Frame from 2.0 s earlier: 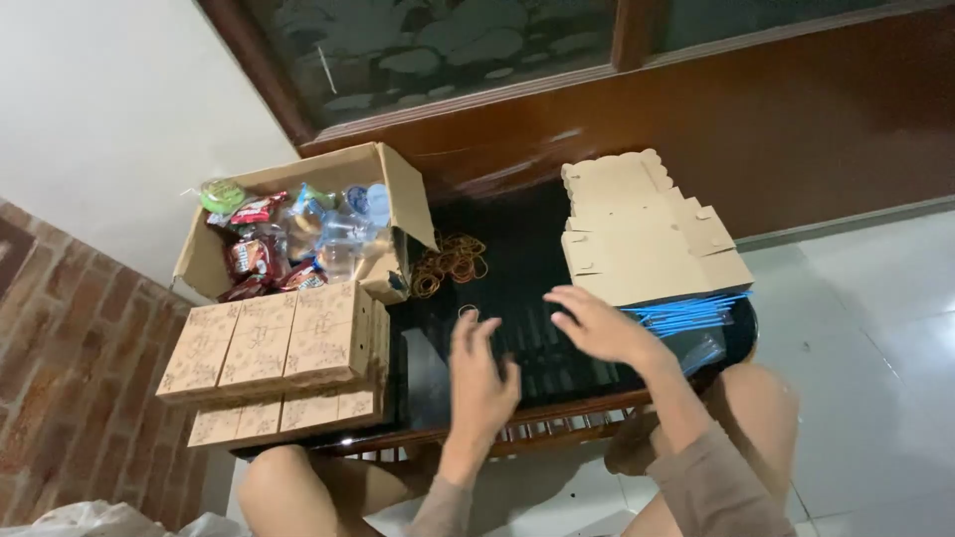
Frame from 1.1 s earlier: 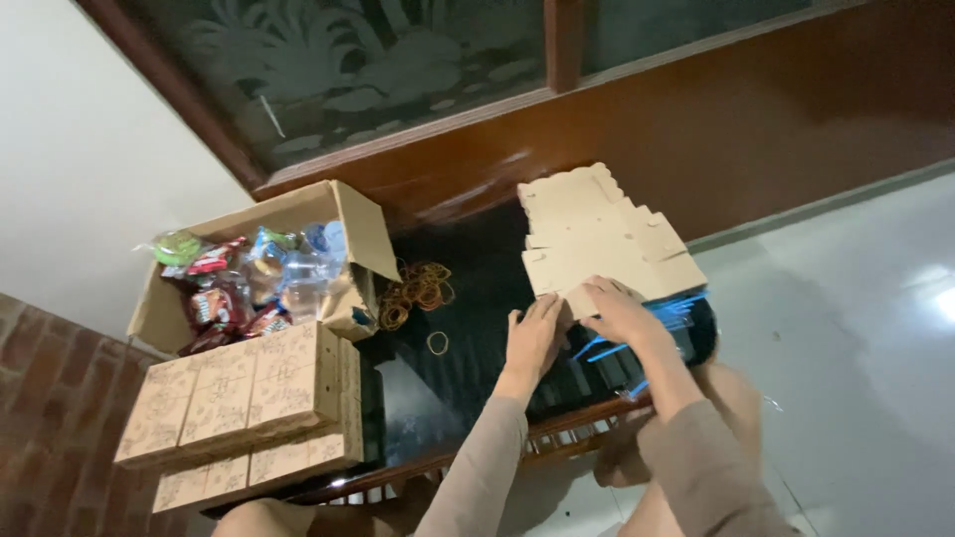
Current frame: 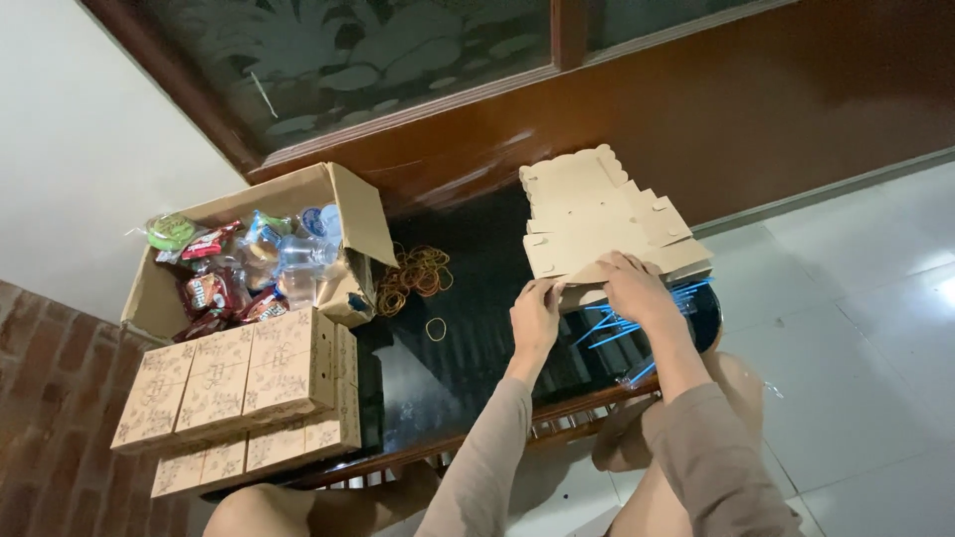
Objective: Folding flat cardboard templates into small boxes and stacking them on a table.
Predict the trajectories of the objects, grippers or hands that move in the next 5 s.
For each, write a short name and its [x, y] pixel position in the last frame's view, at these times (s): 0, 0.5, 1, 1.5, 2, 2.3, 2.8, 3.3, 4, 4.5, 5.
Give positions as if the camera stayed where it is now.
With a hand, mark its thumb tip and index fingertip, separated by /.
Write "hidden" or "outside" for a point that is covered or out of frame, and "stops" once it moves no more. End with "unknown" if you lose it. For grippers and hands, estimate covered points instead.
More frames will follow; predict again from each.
brown cardboard box template: [601, 224] [596, 226] [589, 233] [580, 231] [570, 235] [554, 236] [612, 205] [560, 220] [496, 284] [441, 348] [428, 344]
left hand: [560, 285]/[560, 288] [550, 301]/[542, 291] [553, 314]/[547, 276] [562, 307]/[554, 282] [561, 307]/[553, 282] [560, 307]/[553, 282] [559, 307]/[552, 284] [555, 306]/[542, 284] [435, 299]/[470, 296] [409, 355]/[389, 351] [452, 389]/[442, 359]
right hand: [602, 282]/[599, 275] [597, 286]/[594, 261] [593, 256]/[604, 275] [590, 283]/[581, 258] [557, 276]/[569, 299] [555, 278]/[568, 317] [641, 247]/[632, 256] [564, 271]/[576, 299] [474, 372]/[488, 361] [435, 455]/[430, 382] [462, 414]/[444, 363]

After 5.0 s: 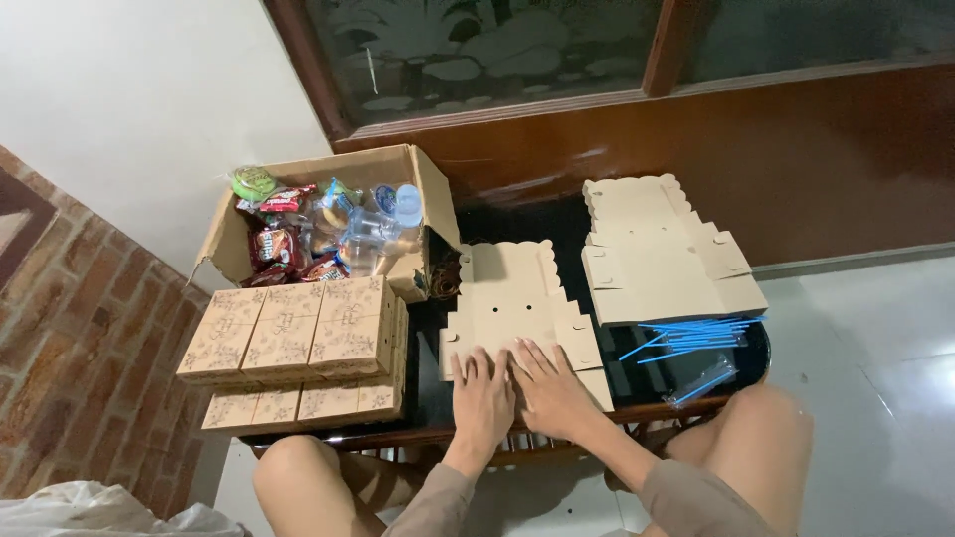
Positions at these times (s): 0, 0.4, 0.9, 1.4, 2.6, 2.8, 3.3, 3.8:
left hand: [508, 380]/[502, 350] [515, 376]/[478, 334] [534, 396]/[502, 346] [516, 420]/[513, 355] [477, 382]/[475, 354] [482, 387]/[479, 364] [498, 382]/[480, 358] [489, 393]/[488, 371]
right hand: [517, 405]/[506, 354] [516, 402]/[548, 325] [522, 377]/[550, 328] [526, 434]/[526, 349] [548, 369]/[537, 344] [519, 389]/[501, 360] [516, 392]/[537, 336] [518, 387]/[519, 353]

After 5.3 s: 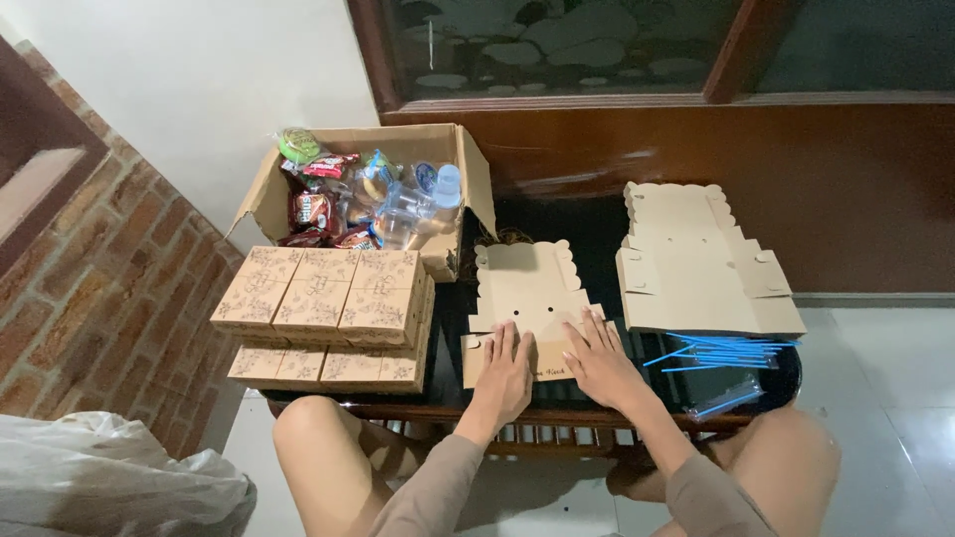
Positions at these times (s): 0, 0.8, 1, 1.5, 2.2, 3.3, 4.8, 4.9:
brown cardboard box template: [534, 316] [534, 318] [535, 317] [533, 324] [533, 333] stops
left hand: [526, 370]/[529, 334] [544, 380]/[530, 340] [547, 374]/[531, 344] [521, 349]/[502, 355] [508, 365]/[522, 320] [527, 357]/[521, 330] [514, 359]/[484, 329] [513, 359]/[483, 329]
right hand: [565, 353]/[562, 326] [545, 381]/[555, 334] [553, 387]/[553, 331] [588, 351]/[582, 347] [583, 343]/[584, 326] [550, 366]/[548, 335] [565, 349]/[577, 321] [566, 349]/[577, 322]

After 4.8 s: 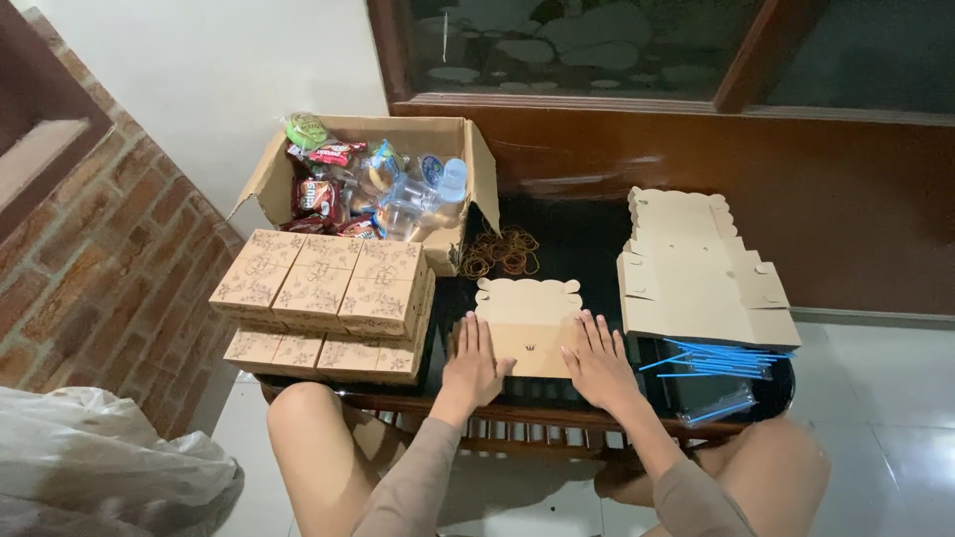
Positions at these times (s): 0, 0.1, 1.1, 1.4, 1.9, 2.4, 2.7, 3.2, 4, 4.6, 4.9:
brown cardboard box template: [530, 334] [529, 334] [535, 333] [534, 331] [532, 329] [534, 337] [531, 341] [534, 346] [538, 316] [534, 334] [534, 334]
left hand: [512, 355]/[482, 324] [510, 356]/[482, 325] [526, 377]/[513, 331] [526, 366]/[512, 332] [521, 347]/[493, 351] [517, 341]/[492, 337] [503, 379]/[492, 354] [499, 377]/[505, 336] [507, 354]/[508, 350] [495, 390]/[512, 357] [503, 380]/[513, 357]
right hand: [563, 349]/[576, 322] [563, 349]/[575, 322] [543, 378]/[557, 332] [549, 378]/[557, 333] [587, 354]/[575, 341] [583, 348]/[578, 331] [586, 386]/[580, 363] [570, 391]/[573, 337] [574, 352]/[574, 341] [562, 390]/[562, 370] [559, 366]/[559, 364]

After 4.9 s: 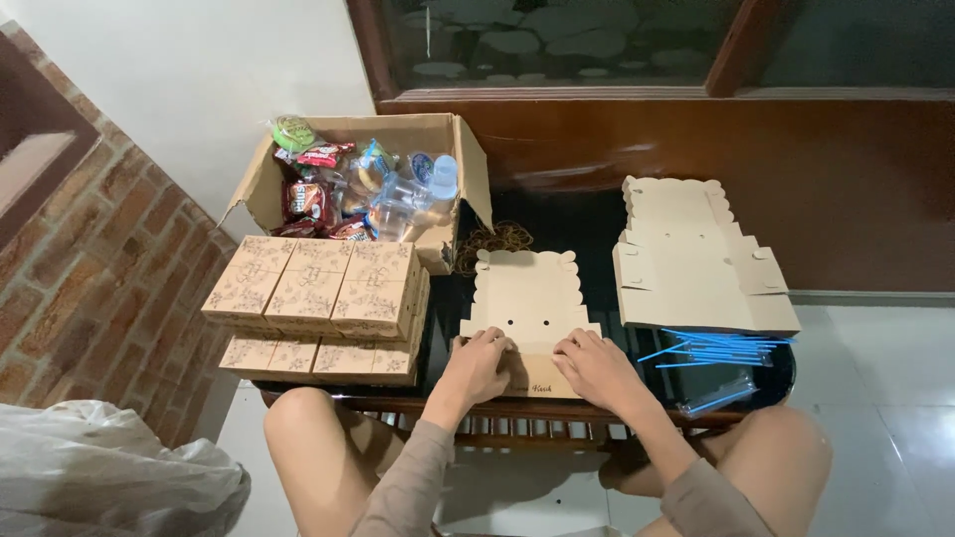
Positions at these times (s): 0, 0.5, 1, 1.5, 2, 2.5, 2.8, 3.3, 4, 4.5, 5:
brown cardboard box template: [530, 328] [528, 328] [527, 343] [526, 341] [527, 341] [527, 350] [535, 352] [530, 351] [528, 349] [522, 348] [531, 350]
left hand: [500, 376]/[509, 352] [496, 305]/[509, 293] [500, 293]/[518, 264] [494, 293]/[514, 259] [496, 292]/[512, 267] [472, 309]/[505, 296] [518, 333]/[520, 285] [572, 317]/[567, 288] [500, 311]/[492, 285] stops
right hand: [555, 360]/[556, 358] [544, 314]/[539, 301] [544, 321]/[523, 270] [542, 323]/[529, 259] [547, 298]/[529, 254] [528, 331]/[529, 283] [541, 331]/[571, 290] [571, 338]/[569, 288] [541, 329]/[569, 287] [528, 326]/[530, 292] [551, 317]/[570, 289]

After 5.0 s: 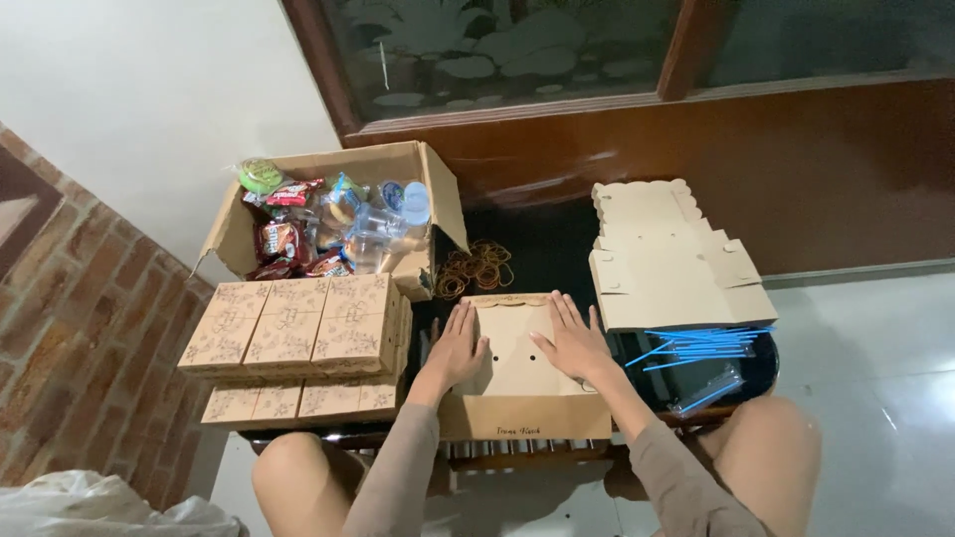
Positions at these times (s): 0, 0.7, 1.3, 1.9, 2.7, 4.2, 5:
left hand: [485, 337]/[473, 309] [498, 352]/[463, 301] [477, 351]/[450, 305] [470, 344]/[468, 334] [465, 348]/[472, 315] [480, 383]/[502, 350] [504, 370]/[489, 338]
right hand: [532, 334]/[549, 302] [528, 336]/[559, 282] [537, 342]/[569, 287] [564, 327]/[558, 300] [565, 327]/[555, 317] [529, 374]/[523, 347] [536, 343]/[542, 310]

